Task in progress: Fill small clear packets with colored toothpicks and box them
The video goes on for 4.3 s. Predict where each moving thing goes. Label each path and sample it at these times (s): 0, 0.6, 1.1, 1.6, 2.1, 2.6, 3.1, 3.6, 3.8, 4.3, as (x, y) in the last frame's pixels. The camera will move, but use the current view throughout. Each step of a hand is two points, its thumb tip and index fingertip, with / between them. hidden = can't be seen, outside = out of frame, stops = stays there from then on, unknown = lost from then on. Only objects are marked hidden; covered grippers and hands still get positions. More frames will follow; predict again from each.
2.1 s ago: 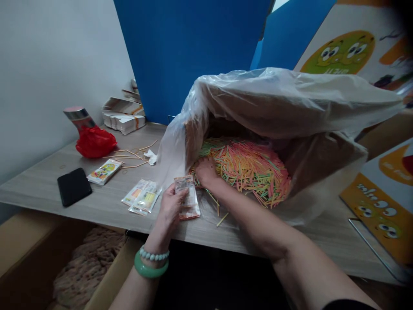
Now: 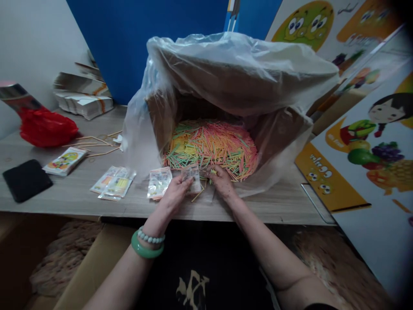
small clear packet: (192, 180) (191, 185) (187, 182) (192, 188) (192, 191) (188, 183) (176, 194) (128, 176) (125, 177) (122, 181)
bunch of colored toothpicks: (212, 172) (209, 172) (204, 172) (203, 166) (194, 180) (189, 184) hidden hidden hidden hidden
left hand: (198, 177)/(199, 175) (197, 181)/(195, 180) (194, 182)/(189, 187) (196, 188)/(190, 191) (197, 187)/(190, 194) (189, 176)/(192, 176) (171, 178)/(176, 182) (124, 171)/(122, 171) (122, 173)/(121, 170) (166, 173)/(165, 169)
right hand: (208, 173)/(206, 172) (208, 161)/(208, 162) (203, 164)/(201, 165) (207, 153)/(206, 156) (197, 165)/(197, 170) (195, 170)/(192, 170) (178, 188)/(181, 193) (160, 180)/(167, 174) (170, 178)/(169, 177) (176, 176)/(173, 179)

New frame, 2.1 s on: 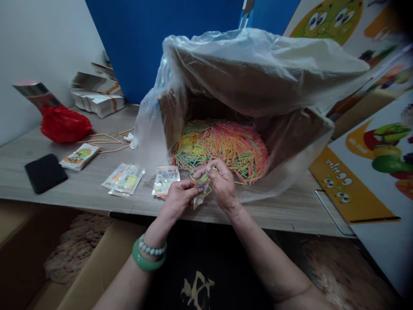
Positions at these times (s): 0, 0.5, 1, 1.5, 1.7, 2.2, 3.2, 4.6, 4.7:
small clear packet: (201, 192) (197, 183) (185, 194) (138, 173) (135, 175) (132, 178) stops
small clear packet: hidden hidden hidden hidden (167, 178) (173, 179) (192, 202) (191, 205) (190, 208)
left hand: (206, 188)/(199, 194) (198, 177)/(201, 176) (181, 177)/(185, 182) (134, 168)/(132, 168) (133, 170)/(132, 168) (175, 172)/(174, 168) (186, 206)/(193, 203) stops
right hand: (208, 165)/(207, 171) (205, 171)/(201, 170) (187, 188)/(190, 193) (169, 179)/(175, 173) (178, 177)/(177, 176) (184, 176)/(182, 179) (198, 185)/(195, 187) (216, 166)/(212, 166) (217, 165)/(213, 164)

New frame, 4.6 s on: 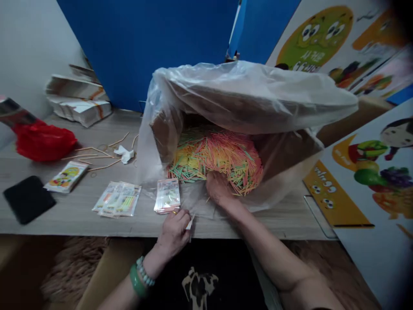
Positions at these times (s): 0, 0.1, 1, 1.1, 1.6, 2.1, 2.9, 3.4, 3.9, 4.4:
small clear packet: (189, 223) (188, 226) (206, 235) (205, 235) (205, 235) (204, 236) (203, 206) (212, 213) (200, 201) (191, 212)
bunch of colored toothpicks: hidden hidden (205, 192) (205, 192) (205, 192) (204, 185) (208, 193) (210, 195) (212, 198) (204, 201)
left hand: (186, 224)/(192, 224) (187, 222)/(191, 224) (206, 230)/(211, 232) (206, 229)/(212, 232) (203, 228)/(204, 234) (203, 227)/(202, 233) (201, 210)/(203, 214) (213, 206)/(214, 206) (202, 195)/(201, 191) (194, 206)/(193, 200)
right hand: (212, 179)/(208, 177) (213, 178)/(209, 176) (208, 198)/(208, 181) (208, 195)/(208, 181) (211, 191)/(212, 182) (213, 182)/(211, 180) (201, 196)/(198, 194) unknown

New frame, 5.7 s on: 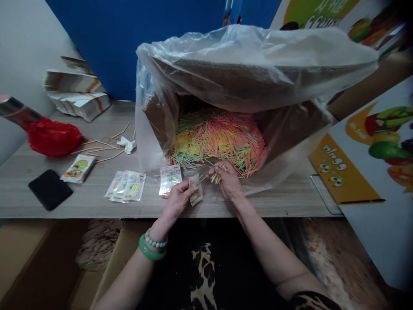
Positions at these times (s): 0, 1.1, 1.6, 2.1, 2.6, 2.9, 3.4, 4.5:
small clear packet: (195, 189) (199, 192) (201, 190) (201, 189) (200, 177) (156, 187) (133, 180) (133, 188)
small clear packet: hidden hidden hidden hidden hidden hidden (174, 179) (163, 178)
bunch of colored toothpicks: (216, 177) (205, 179) (200, 180) hidden hidden hidden hidden hidden
left hand: (200, 188)/(195, 192) (203, 193)/(195, 197) (201, 184)/(205, 187) (202, 179)/(206, 179) (196, 173)/(201, 169) (154, 179)/(158, 180) (140, 183)/(142, 178) (164, 178)/(162, 179)
right hand: (214, 167)/(215, 167) (210, 168)/(212, 170) (203, 170)/(204, 175) (196, 173)/(195, 176) (202, 176)/(204, 180) (186, 186)/(186, 188) (185, 175)/(183, 177) (182, 143)/(182, 144)

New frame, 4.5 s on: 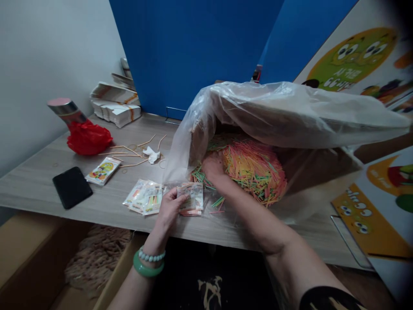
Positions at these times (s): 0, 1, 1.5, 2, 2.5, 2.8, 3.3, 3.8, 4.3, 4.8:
small clear packet: (188, 195) (225, 202) (234, 215) (228, 207) (213, 201) (213, 210) (211, 216) (215, 212) (218, 206) (217, 209)
bunch of colored toothpicks: hidden (226, 198) (236, 196) (229, 201) (237, 201) (238, 205) (235, 206) (233, 206) (242, 196) (226, 200)
left hand: (190, 195)/(186, 195) (226, 209)/(232, 212) (236, 208)/(230, 211) (228, 212)/(231, 214) (219, 200)/(214, 195) (220, 206)/(217, 202) (215, 209)/(212, 207) (223, 209)/(220, 209) (222, 210)/(217, 215) (226, 211)/(218, 216)
right hand: (207, 161)/(205, 162) (228, 204)/(222, 202) (234, 201)/(233, 205) (226, 203)/(225, 203) (232, 200)/(230, 198) (232, 203)/(227, 201) (229, 206)/(226, 203) (228, 206)/(224, 202) (248, 185)/(246, 188) (225, 192)/(226, 195)

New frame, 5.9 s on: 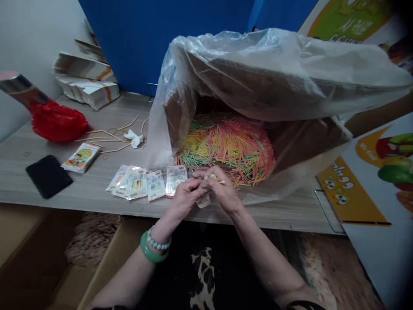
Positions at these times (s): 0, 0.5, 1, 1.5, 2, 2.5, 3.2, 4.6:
small clear packet: (203, 195) (211, 190) (209, 195) (207, 194) (198, 202) (140, 181) (134, 178) (137, 181)
small clear packet: (156, 185) (156, 185) (156, 185) (156, 185) (156, 185) (156, 185) (174, 182) (204, 199)
bunch of colored toothpicks: (208, 183) (210, 193) (208, 198) (206, 197) (198, 205) hidden hidden hidden
left hand: (209, 188)/(209, 190) (212, 183)/(215, 186) (212, 184)/(214, 186) (210, 184)/(212, 188) (202, 186)/(206, 192) (140, 171)/(147, 176) (150, 181)/(151, 182) (200, 199)/(202, 202)
right hand: (206, 175)/(206, 179) (230, 158)/(211, 155) (211, 175)/(207, 168) (217, 171)/(212, 173) (204, 180)/(200, 181) (173, 195)/(167, 185) (185, 192)/(179, 191) (208, 183)/(204, 181)

